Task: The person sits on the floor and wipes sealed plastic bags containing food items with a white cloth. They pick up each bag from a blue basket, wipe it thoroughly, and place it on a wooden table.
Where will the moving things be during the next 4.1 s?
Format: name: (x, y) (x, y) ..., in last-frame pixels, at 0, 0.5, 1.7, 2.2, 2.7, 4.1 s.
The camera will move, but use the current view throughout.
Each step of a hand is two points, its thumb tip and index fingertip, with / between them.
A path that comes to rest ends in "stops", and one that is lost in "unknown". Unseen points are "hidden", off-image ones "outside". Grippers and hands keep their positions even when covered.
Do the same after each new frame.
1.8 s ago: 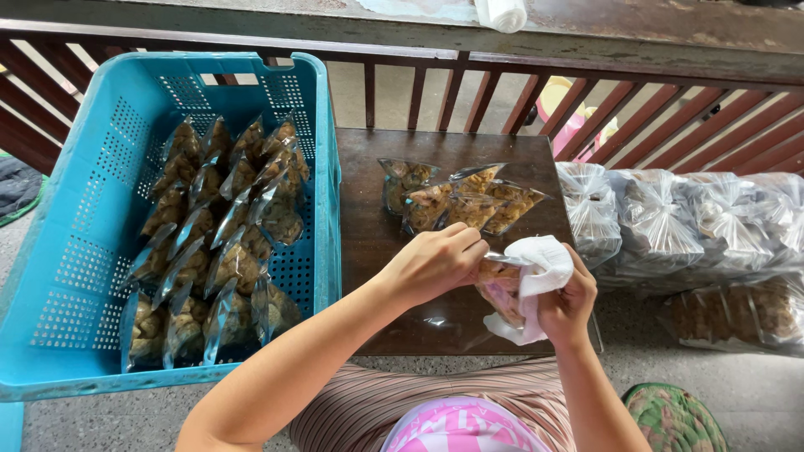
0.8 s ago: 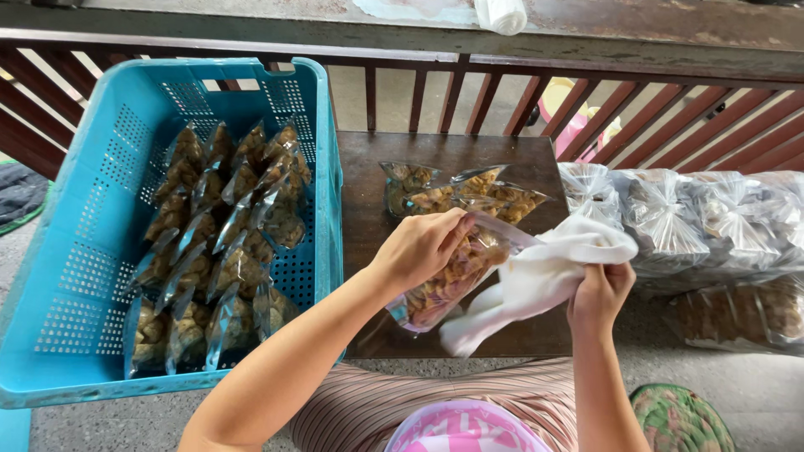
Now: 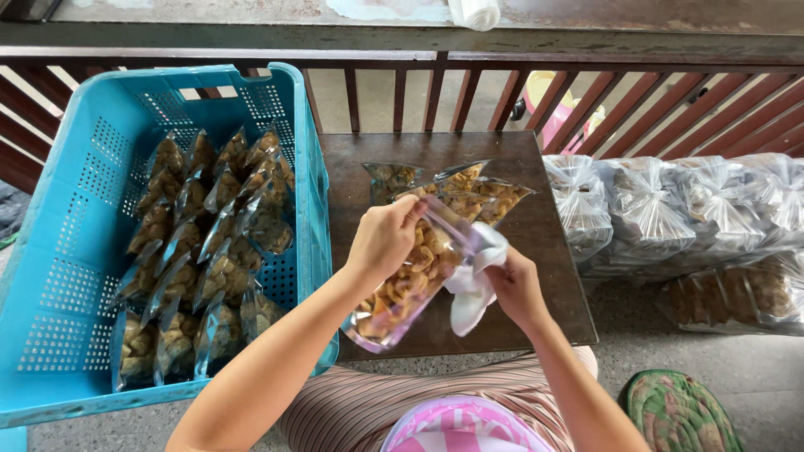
white cloth: (475, 274) (469, 252) (418, 237) (412, 276) (409, 313) (424, 283)
silver-backed snack pouch: (408, 276) (433, 228) (399, 198) (379, 202) (402, 221) (387, 178)
left hand: (422, 204)/(416, 210) (453, 223)/(427, 189) (393, 180)/(397, 165) (361, 166)/(372, 162) (350, 160)/(366, 159) (354, 156)/(384, 154)
right hand: (478, 266)/(474, 257) (478, 235)/(462, 220) (397, 256)/(412, 219) (387, 290)/(408, 239) (454, 252)/(411, 244) (423, 267)/(427, 226)

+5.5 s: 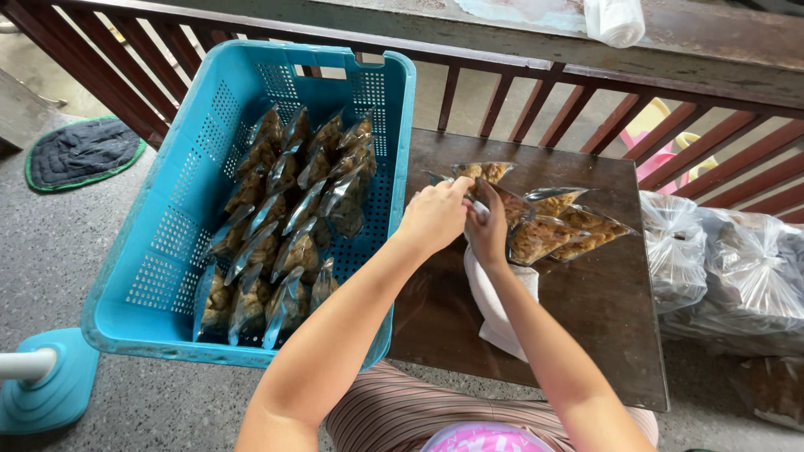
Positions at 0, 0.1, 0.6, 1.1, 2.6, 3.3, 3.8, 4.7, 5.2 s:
white cloth: (500, 299) (498, 299) (513, 273) (482, 291) (482, 289) (574, 326) (531, 327) (520, 265) (551, 301)
silver-backed snack pouch: (344, 207) (344, 207) (344, 207) (344, 207) (334, 191) (489, 301) (462, 299) (453, 305) (473, 325)
left hand: (466, 209)/(468, 184) (478, 228)/(475, 186) (517, 219)/(520, 208) (545, 267)/(544, 249) (331, 149)/(324, 150) (531, 229)/(515, 230) (523, 242)/(503, 237) (512, 256)/(504, 243) (526, 255)/(530, 251)
right hand: (472, 205)/(484, 189) (492, 210)/(490, 207) (526, 268)/(541, 258) (509, 298)/(529, 234) (528, 246)/(497, 233) (567, 270)/(548, 255) (531, 295)/(523, 277) (519, 269)/(527, 250) (537, 284)/(532, 264)

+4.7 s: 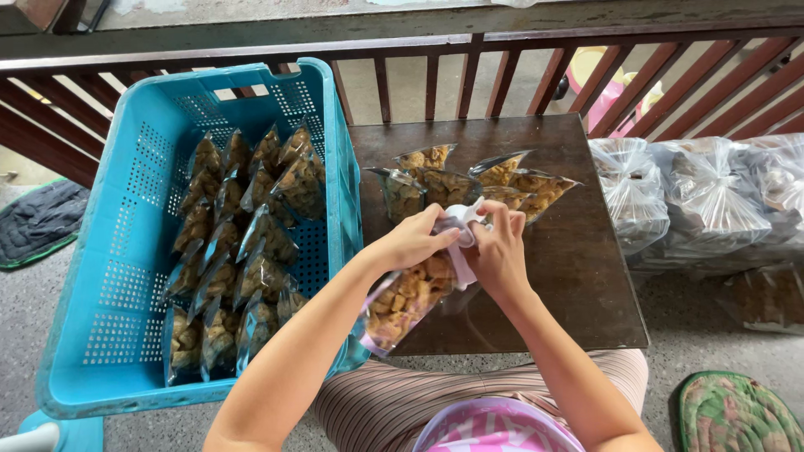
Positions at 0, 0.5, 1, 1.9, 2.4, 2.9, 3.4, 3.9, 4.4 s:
white cloth: (462, 239) (496, 267) (467, 258) (478, 267) (501, 282) (474, 259) (460, 268) (456, 230) (471, 197)
silver-backed snack pouch: (410, 291) (429, 305) (413, 295) (412, 291) (422, 295) (417, 293) (421, 276) (424, 275) (446, 263)
left hand: (452, 232)/(446, 220) (460, 228)/(466, 223) (449, 215)/(459, 210) (452, 218)/(452, 215) (451, 244)/(463, 226) (448, 217)/(454, 215) (406, 178)/(408, 186) (450, 199)/(453, 179) (448, 218)/(456, 208)
right hand: (463, 242)/(466, 223) (481, 254)/(472, 235) (471, 265)/(467, 227) (479, 280)/(480, 255) (479, 259)/(467, 227) (479, 260)/(476, 240) (457, 260)/(439, 249) (452, 252)/(452, 212) (494, 204)/(489, 171)

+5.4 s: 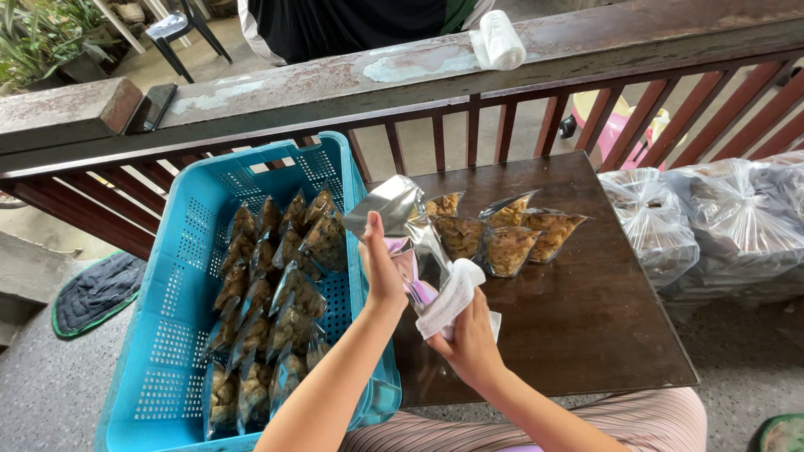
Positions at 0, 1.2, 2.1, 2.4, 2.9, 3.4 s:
white cloth: (454, 299) (481, 317) (565, 348) (540, 353) (516, 339) (485, 310)
silver-backed snack pouch: (407, 245) (465, 257) (454, 277) (478, 289) (462, 255) (457, 249)
left hand: (368, 216)/(393, 215) (447, 244)/(460, 205) (445, 233)/(461, 223) (466, 277)/(480, 256) (449, 271)/(440, 242) (461, 251)/(456, 249)
right hand: (427, 333)/(461, 276) (476, 263)/(481, 230) (583, 289)/(569, 267) (513, 280)/(509, 268) (484, 250)/(481, 241) (487, 275)/(495, 230)

